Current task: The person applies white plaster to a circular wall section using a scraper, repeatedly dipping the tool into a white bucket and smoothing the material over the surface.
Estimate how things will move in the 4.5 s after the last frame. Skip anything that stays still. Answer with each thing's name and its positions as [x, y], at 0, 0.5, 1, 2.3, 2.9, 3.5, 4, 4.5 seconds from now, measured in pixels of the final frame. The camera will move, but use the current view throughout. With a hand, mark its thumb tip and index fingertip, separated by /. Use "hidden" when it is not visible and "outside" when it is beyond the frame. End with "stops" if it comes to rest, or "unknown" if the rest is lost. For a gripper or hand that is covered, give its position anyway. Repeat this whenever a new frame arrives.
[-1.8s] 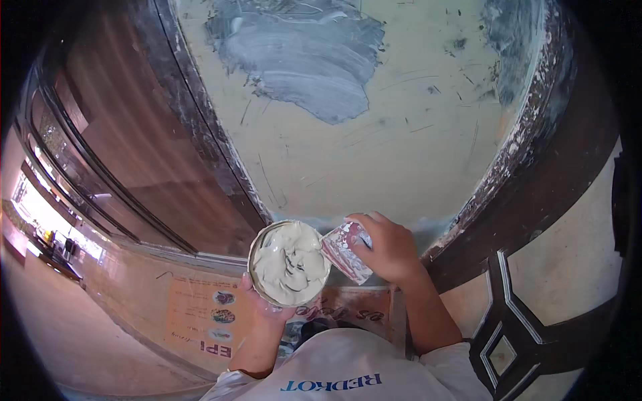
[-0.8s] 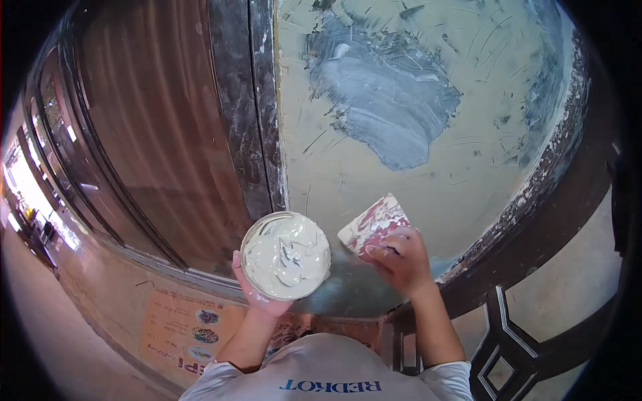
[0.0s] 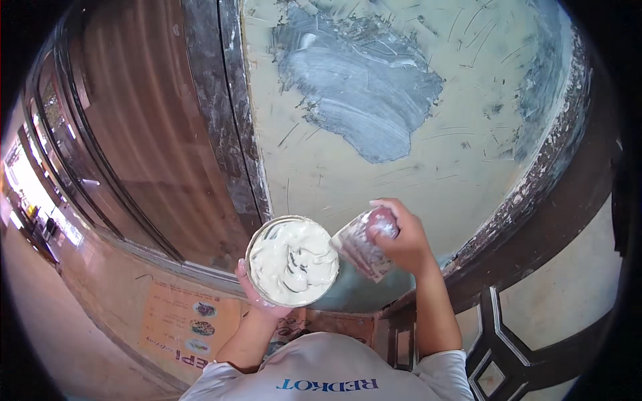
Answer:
round tub of white plaster: [292, 261] [320, 269] [306, 263] hidden [265, 249] [272, 254] [291, 251] [316, 266]
red plaster-smeared scraper: [365, 242] [385, 242] [374, 251] [397, 183] [432, 183] [475, 180] [380, 240] [385, 252]
left hand: [238, 260]/[279, 233] [267, 275]/[301, 241] [256, 275]/[288, 238] unknown
right hand: [373, 230]/[375, 205] [393, 237]/[392, 209] [377, 266]/[386, 254] [405, 184]/[427, 174] [440, 177]/[460, 177] [473, 178]/[491, 182] [384, 233]/[400, 220] [390, 246]/[404, 226]

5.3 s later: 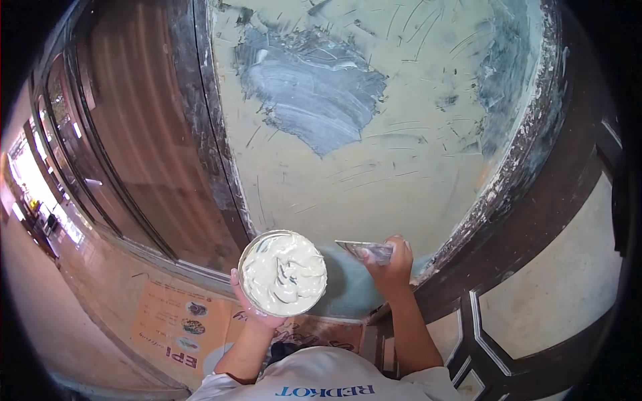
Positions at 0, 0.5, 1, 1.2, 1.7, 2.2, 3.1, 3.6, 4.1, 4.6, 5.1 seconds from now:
round tub of white plaster: [283, 273] [250, 253] [240, 228] [238, 227] [233, 225] [228, 224] [278, 233] [297, 246] [291, 254] [263, 242] [252, 230]
red plaster-smeared scraper: [366, 252] [358, 183] [360, 179] [362, 174] [381, 172] [379, 173] [366, 222] [363, 232] [369, 232] [382, 167] [416, 172]
left hand: [231, 270]/[268, 245] [204, 249]/[237, 225] [196, 220]/[231, 202] unknown
right hand: [365, 251]/[384, 244] [359, 183]/[383, 172] [366, 174]/[391, 169] [363, 174]/[386, 168] [385, 170]/[411, 166] [377, 169]/[404, 166] [372, 213]/[390, 191] [364, 225]/[377, 199] [382, 236]/[392, 229] [399, 170]/[409, 164] [424, 177]/[432, 176]

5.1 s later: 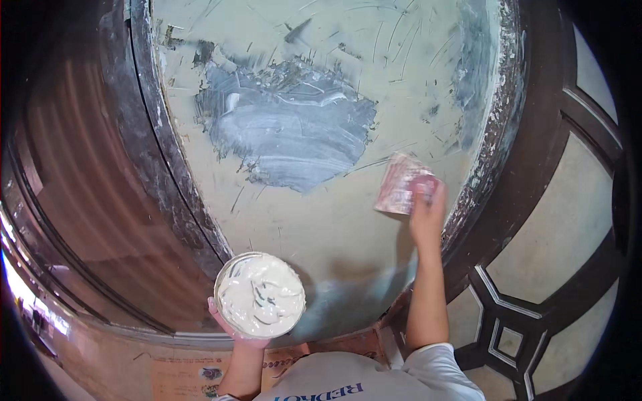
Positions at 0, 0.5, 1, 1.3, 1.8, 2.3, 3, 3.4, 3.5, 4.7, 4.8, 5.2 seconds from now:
round tub of white plaster: [260, 295] [240, 292] [230, 294] [227, 296] [238, 291] [250, 295] [244, 297] [240, 297] [240, 298] [253, 301] [254, 301] [268, 298]
red plaster-smeared scraper: [404, 185] [401, 201] [286, 276] [277, 272] [291, 265] [342, 212] [341, 210] [359, 200] [377, 193] [427, 194] [436, 204] [362, 226]
left hand: [208, 300]/[239, 269] [193, 291]/[223, 266] [182, 299]/[209, 270] [181, 304]/[207, 273] [190, 299]/[219, 268] [198, 301]/[229, 270] [194, 298]/[224, 272] stops
right hand: [414, 188]/[420, 184] [419, 209]/[424, 201] [292, 266]/[295, 258] [286, 266]/[290, 256] [307, 265]/[310, 262] [358, 208]/[366, 194] [362, 202]/[370, 192] [380, 194]/[386, 185] [390, 190]/[395, 183] [434, 190]/[441, 189] [450, 200]/[452, 200] [369, 224]/[384, 213]

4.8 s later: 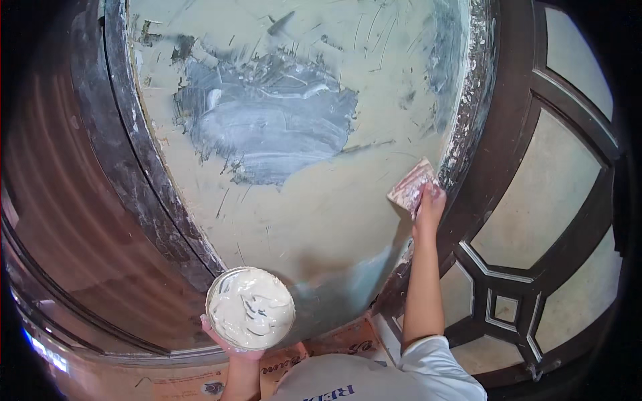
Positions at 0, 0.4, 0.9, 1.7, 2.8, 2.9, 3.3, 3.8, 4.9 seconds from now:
round tub of white plaster: [250, 309] [264, 303] [276, 287] [310, 290] [242, 328] [234, 328] [233, 328] [255, 319] [301, 300]
red plaster-smeared scraper: [413, 187] [347, 217] [362, 239] [381, 244] [328, 303] [320, 310] [302, 323] [304, 292] [356, 252]
left hand: [201, 317]/[228, 285] [212, 313]/[241, 278] [221, 306]/[249, 265] [260, 315]/[284, 270] [249, 368]/[229, 340] [248, 370]/[225, 338] [246, 361]/[225, 328] [260, 349]/[243, 317] [316, 342]/[283, 323]
right hand: [427, 181]/[428, 182] [354, 213]/[367, 201] [371, 234]/[375, 214] [387, 238]/[384, 220] [336, 281]/[320, 266] [329, 288]/[312, 275] [310, 300]/[294, 305] [321, 280]/[301, 272] [368, 253]/[365, 228]

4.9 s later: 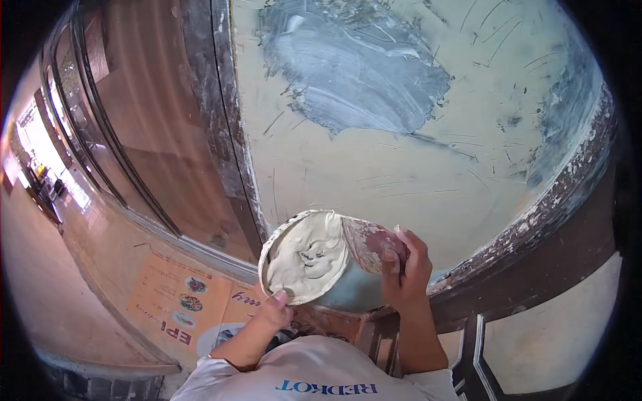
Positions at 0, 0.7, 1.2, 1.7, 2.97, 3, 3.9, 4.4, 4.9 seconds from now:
round tub of white plaster: [304, 257] [316, 267] [281, 252] [264, 250] [275, 247] [276, 248] [249, 241] [244, 238] [230, 231]
red plaster-smeared scraper: [373, 245] [360, 248] [310, 245] [308, 238] [343, 249] [338, 249] [300, 245] [290, 265] [283, 264]
left hand: [286, 300]/[274, 265] [297, 288]/[301, 261] [243, 256]/[263, 238] [223, 246]/[255, 232] [240, 260]/[250, 231] [240, 261]/[251, 232] [223, 267]/[224, 235] [212, 263]/[216, 238] [198, 250]/[213, 226]
right hand: [384, 254]/[398, 228] [369, 253]/[370, 229] [327, 268]/[314, 257] [313, 275]/[306, 254] [357, 236]/[367, 220] [347, 236]/[359, 220] [307, 265]/[312, 253] [302, 281]/[301, 265] [298, 283]/[297, 266]

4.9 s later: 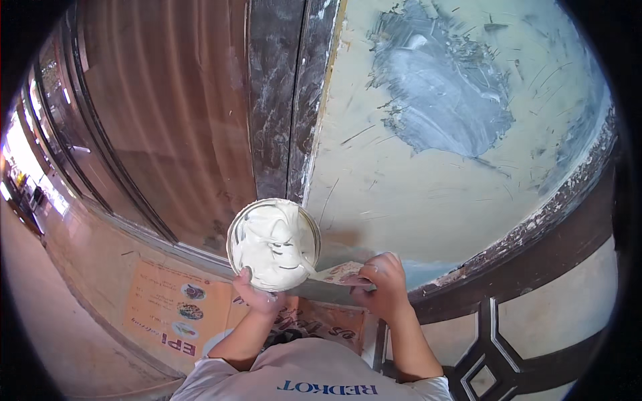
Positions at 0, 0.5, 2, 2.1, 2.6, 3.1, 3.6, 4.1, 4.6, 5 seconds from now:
round tub of white plaster: [274, 245] [272, 240] [259, 242] [259, 244] [261, 246] [269, 248] [268, 254] [267, 254] [264, 254] [258, 254]
red plaster-smeared scraper: [343, 275] [382, 263] outside outside outside [435, 14] [488, 0] outside outside outside
left hand: [240, 270]/[249, 239] [232, 254]/[254, 229] [221, 252]/[245, 228] [221, 253]/[245, 231] [222, 253]/[246, 232] [229, 253]/[253, 233] [229, 259]/[254, 236] [229, 260]/[252, 236] [226, 260]/[249, 237] [217, 261]/[240, 235]
right hand: [358, 291]/[362, 276] [380, 266]/[402, 258] outside unknown

